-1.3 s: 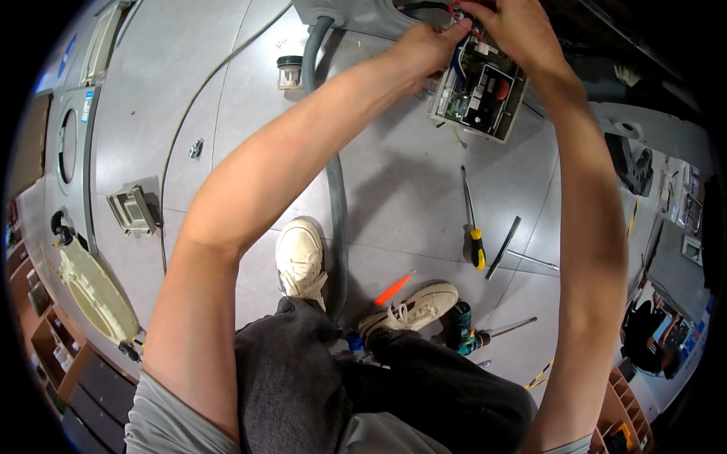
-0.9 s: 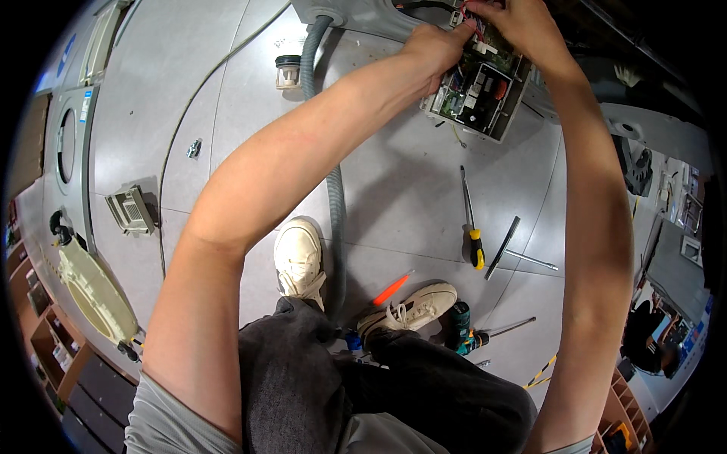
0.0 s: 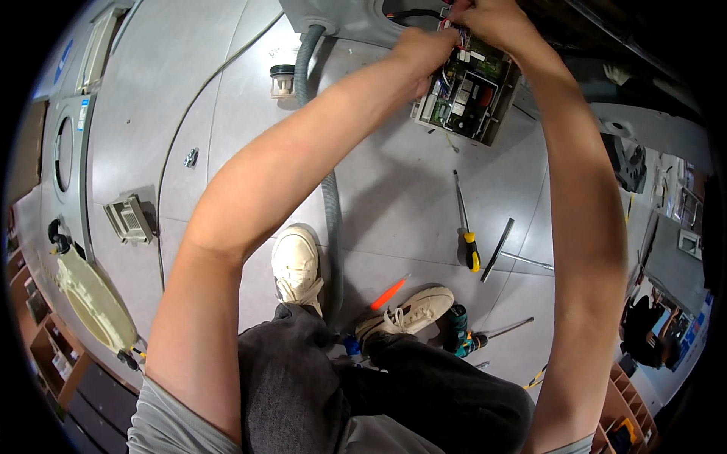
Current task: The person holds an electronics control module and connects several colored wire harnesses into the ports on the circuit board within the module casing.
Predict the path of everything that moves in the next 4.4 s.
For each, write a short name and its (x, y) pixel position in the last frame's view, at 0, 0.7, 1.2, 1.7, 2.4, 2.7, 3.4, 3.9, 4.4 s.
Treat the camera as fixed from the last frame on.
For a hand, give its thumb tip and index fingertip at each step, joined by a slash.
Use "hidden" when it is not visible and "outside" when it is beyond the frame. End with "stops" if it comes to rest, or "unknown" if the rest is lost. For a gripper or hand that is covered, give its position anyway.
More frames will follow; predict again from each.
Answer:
multicolored wire harness: (454, 20) (459, 29) (469, 24) (470, 25) (462, 19) (459, 16) (459, 18) (460, 19) (476, 27)
left hand: (463, 38)/(458, 51) (468, 36)/(468, 46) (464, 35)/(461, 45) (460, 35)/(460, 45) (469, 33)/(464, 47) (472, 34)/(461, 50) (478, 29)/(466, 45) (467, 40)/(438, 47) (478, 31)/(469, 18)
right hand: (461, 14)/(464, 16) (463, 10)/(475, 9) (483, 29)/(490, 19) (525, 26)/(527, 21) (503, 21)/(513, 24) (485, 17)/(485, 22) (485, 23)/(483, 16) (492, 27)/(490, 14) (493, 30)/(494, 25)

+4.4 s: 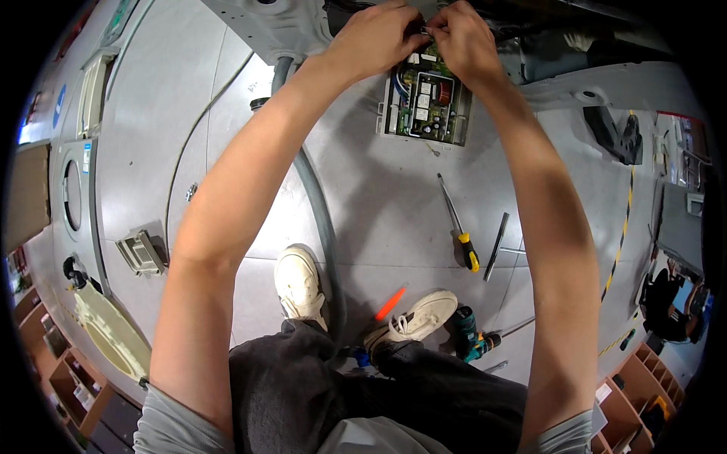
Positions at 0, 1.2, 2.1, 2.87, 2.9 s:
multicolored wire harness: (421, 30) (415, 32) (429, 38) (402, 36) (401, 36)
left hand: (423, 33)/(412, 23) (418, 48)/(406, 34) (417, 49)/(411, 33) (381, 76)/(400, 47) (381, 77)/(401, 47)
right hand: (439, 28)/(440, 23) (423, 30)/(429, 29) (444, 51)/(451, 40) (444, 46)/(446, 35) (446, 45)/(446, 34)

